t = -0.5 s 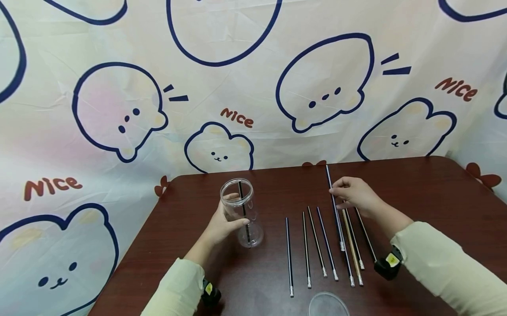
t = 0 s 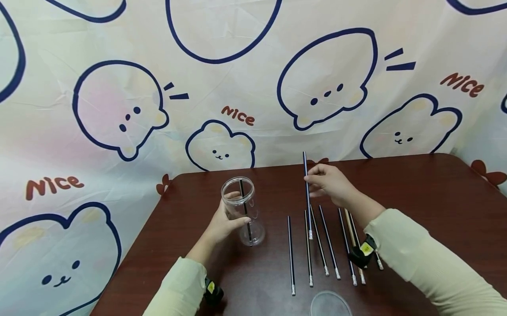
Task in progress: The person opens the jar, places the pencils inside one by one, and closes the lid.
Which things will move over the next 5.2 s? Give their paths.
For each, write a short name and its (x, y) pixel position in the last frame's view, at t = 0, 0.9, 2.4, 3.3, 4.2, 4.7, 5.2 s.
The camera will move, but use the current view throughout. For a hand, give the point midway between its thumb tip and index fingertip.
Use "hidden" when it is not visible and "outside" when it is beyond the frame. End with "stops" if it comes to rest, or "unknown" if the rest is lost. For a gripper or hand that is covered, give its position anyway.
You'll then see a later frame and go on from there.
blue striped pencil: (308, 196) (265, 153) (240, 176) (245, 181) (245, 203) (246, 209) (245, 209)
right hand: (300, 177) (264, 137) (237, 153) (245, 142) (233, 170) (238, 172) (252, 171)

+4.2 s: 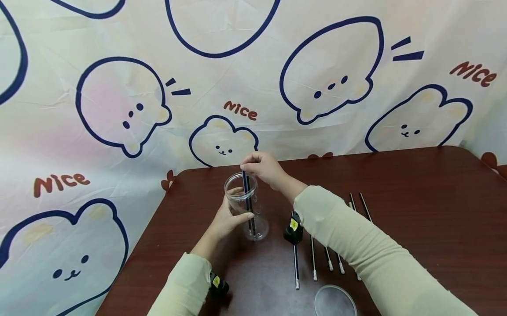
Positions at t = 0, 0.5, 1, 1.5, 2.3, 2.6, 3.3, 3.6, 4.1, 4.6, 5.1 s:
dark striped pencil: (372, 222) (372, 222) (372, 222) (372, 222) (372, 222) (372, 222) (372, 222) (371, 229) (376, 228) (375, 221) (362, 205)
right hand: (236, 166) (241, 168) (254, 167) (281, 171) (339, 190) (354, 194) (361, 206) (362, 211) (364, 210) (362, 204) (349, 183)

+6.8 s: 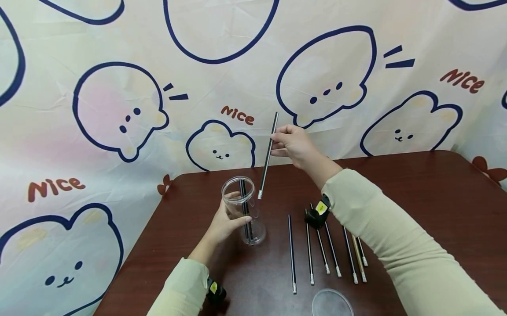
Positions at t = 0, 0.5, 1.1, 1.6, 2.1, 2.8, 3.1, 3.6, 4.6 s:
dark striped pencil: (269, 155) (257, 153) (252, 160) (248, 170) (246, 175) (246, 193) (246, 199) (245, 207) (246, 209)
right hand: (267, 135) (259, 133) (248, 140) (242, 144) (238, 145) (233, 161) (233, 166) (235, 174) (270, 170)

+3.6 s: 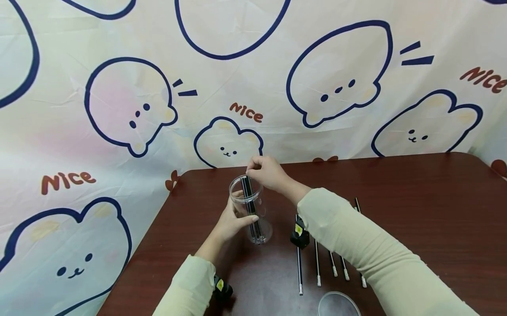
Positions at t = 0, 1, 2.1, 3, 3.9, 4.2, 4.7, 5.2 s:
dark striped pencil: (358, 205) (358, 205) (358, 205) (358, 205) (374, 230) (374, 229) (372, 223) (354, 216)
right hand: (243, 172) (279, 169) (348, 192) (358, 218) (361, 216) (363, 215) (363, 207) (350, 199)

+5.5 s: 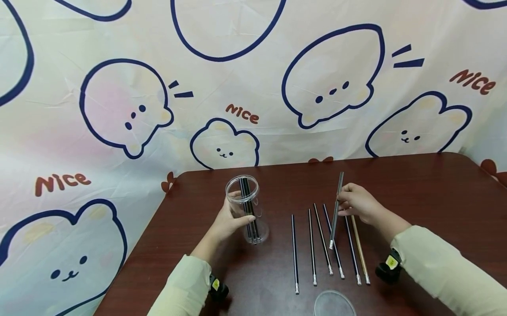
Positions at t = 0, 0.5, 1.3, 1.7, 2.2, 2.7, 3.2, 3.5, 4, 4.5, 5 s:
dark striped pencil: (336, 211) (312, 194) (277, 156) (271, 145) (261, 149) (251, 159) (248, 171) (249, 171) (249, 179) (249, 188) (251, 200)
right hand: (333, 195) (309, 179) (276, 143) (271, 134) (259, 136) (244, 141) (239, 147) (239, 146) (237, 151) (237, 159) (238, 169)

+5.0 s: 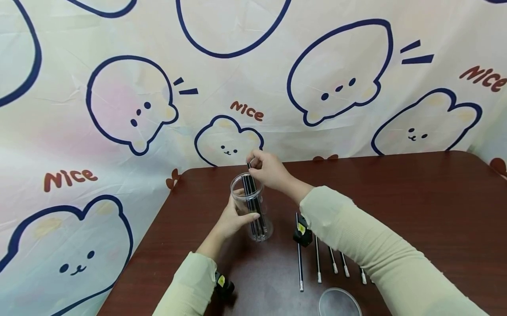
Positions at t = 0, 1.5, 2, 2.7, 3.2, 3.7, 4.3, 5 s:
yellow pencil: (371, 265) (371, 265) (371, 265) (371, 265) (371, 265) (371, 265) (365, 246) (360, 236)
right hand: (243, 166) (260, 166) (289, 173) (334, 193) (353, 208) (352, 218) (353, 215) (348, 202)

